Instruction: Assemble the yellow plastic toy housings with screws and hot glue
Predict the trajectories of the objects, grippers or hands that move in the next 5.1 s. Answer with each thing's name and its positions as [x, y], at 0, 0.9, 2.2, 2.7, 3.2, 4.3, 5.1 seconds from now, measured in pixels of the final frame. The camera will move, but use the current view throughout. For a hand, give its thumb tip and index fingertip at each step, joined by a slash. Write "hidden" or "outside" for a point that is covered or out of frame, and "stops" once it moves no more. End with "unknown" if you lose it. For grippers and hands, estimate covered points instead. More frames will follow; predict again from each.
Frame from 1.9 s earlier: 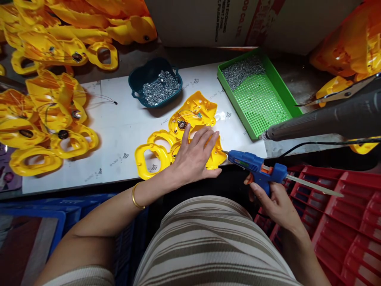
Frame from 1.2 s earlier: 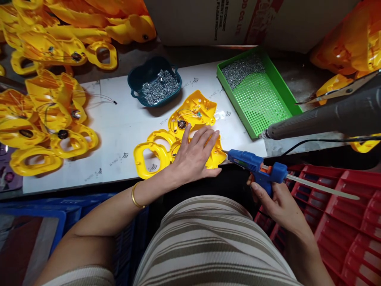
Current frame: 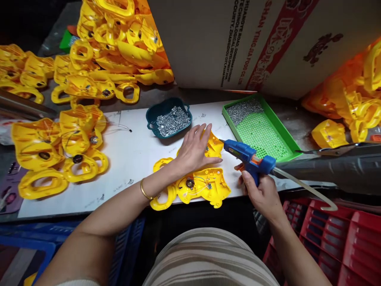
blue hot glue gun: [250, 159] [250, 158] [245, 161] [366, 240] [338, 175] [317, 182] [317, 182]
left hand: [221, 160]/[212, 125] [219, 162]/[216, 128] [218, 161]/[213, 125] [215, 152]/[213, 121] [215, 149]/[214, 118] [181, 192]/[164, 167] [190, 193]/[187, 174]
right hand: [243, 172]/[237, 174] [242, 170]/[244, 184] [240, 175]/[239, 179] [355, 243]/[331, 226] [333, 176]/[317, 172] [231, 190]/[227, 181] [202, 187]/[201, 185]

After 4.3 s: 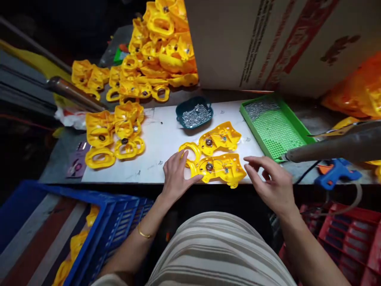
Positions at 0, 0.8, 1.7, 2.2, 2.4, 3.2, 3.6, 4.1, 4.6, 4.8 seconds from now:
yellow plastic toy housing: [214, 168] [213, 168] [215, 167] [216, 168] [216, 168] [215, 169] [215, 169] [214, 175] [214, 183] [213, 184]
left hand: [202, 173]/[189, 150] [211, 172]/[209, 157] [226, 163]/[228, 164] [238, 167]/[239, 169] [238, 167]/[237, 169] [237, 166]/[235, 168] [239, 168]/[237, 171] [235, 175]/[235, 177] [239, 180]/[236, 168] [239, 178]/[235, 171]
right hand: [248, 167]/[245, 160] [223, 165]/[222, 165] [230, 176]/[227, 175] [246, 166]/[245, 165] [245, 167]/[243, 166] [246, 175]/[241, 164] [245, 170]/[237, 163] [239, 173]/[235, 170] [237, 176]/[232, 174] [237, 176]/[233, 174]

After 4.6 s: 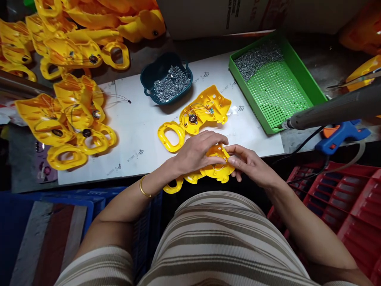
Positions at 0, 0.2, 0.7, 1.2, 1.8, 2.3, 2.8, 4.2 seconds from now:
yellow plastic toy housing: [202, 168] [202, 169] [201, 158] stops
yellow plastic toy housing: [199, 114] [199, 114] [199, 114] [192, 121] [199, 115] [200, 114] [200, 114] [192, 118]
left hand: [229, 163]/[225, 148] [229, 159]/[224, 151] [194, 129]/[192, 127] [184, 129]/[179, 122] [222, 101]/[221, 103] [216, 100]/[218, 97] [221, 99]/[224, 101] [216, 110]/[214, 116]
right hand: [227, 159]/[222, 155] [227, 158]/[223, 154] [234, 137]/[232, 131] [187, 112]/[186, 115] [224, 95]/[223, 93] [224, 92]/[223, 98] [224, 94]/[223, 101] [222, 120]/[220, 100]

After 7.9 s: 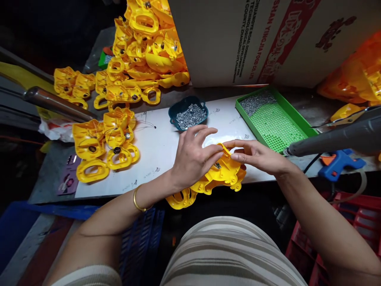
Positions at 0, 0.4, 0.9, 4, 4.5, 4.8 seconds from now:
left hand: [222, 153]/[221, 150] [222, 154]/[221, 154] [198, 192]/[198, 164] unknown
right hand: [230, 156]/[219, 149] [226, 156]/[217, 151] [235, 162]/[227, 156] unknown

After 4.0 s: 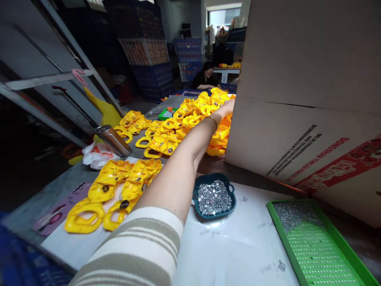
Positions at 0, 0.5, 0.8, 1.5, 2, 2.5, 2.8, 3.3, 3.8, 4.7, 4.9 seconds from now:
yellow plastic toy housing: [132, 191] [132, 191] [131, 194] [182, 279] [223, 285] outside outside stops
yellow plastic toy housing: [148, 181] [148, 181] [148, 181] [207, 264] outside outside outside outside outside outside outside

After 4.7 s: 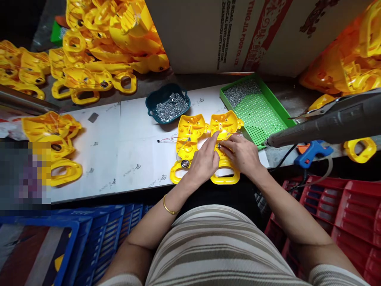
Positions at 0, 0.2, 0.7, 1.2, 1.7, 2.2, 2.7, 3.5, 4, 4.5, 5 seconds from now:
yellow plastic toy housing: [224, 147] [227, 142] [221, 142] [218, 141] [220, 144] stops
left hand: [215, 152]/[220, 132] [218, 148]/[219, 131] [218, 138]/[219, 128] [215, 138]/[212, 130] [218, 141]/[215, 136] [204, 141]/[204, 134] [222, 175]/[222, 162] [217, 173]/[219, 166] [230, 159]/[231, 157] [229, 157]/[232, 155] [214, 186]/[220, 174]
right hand: [222, 146]/[220, 146] [222, 146]/[218, 144] [220, 144]/[220, 139] [219, 143]/[219, 142] [223, 142]/[220, 140] [244, 156]/[238, 149] [249, 157]/[249, 149] [249, 161]/[248, 162] [228, 165]/[227, 161] [228, 162]/[228, 163] [227, 158]/[224, 157]

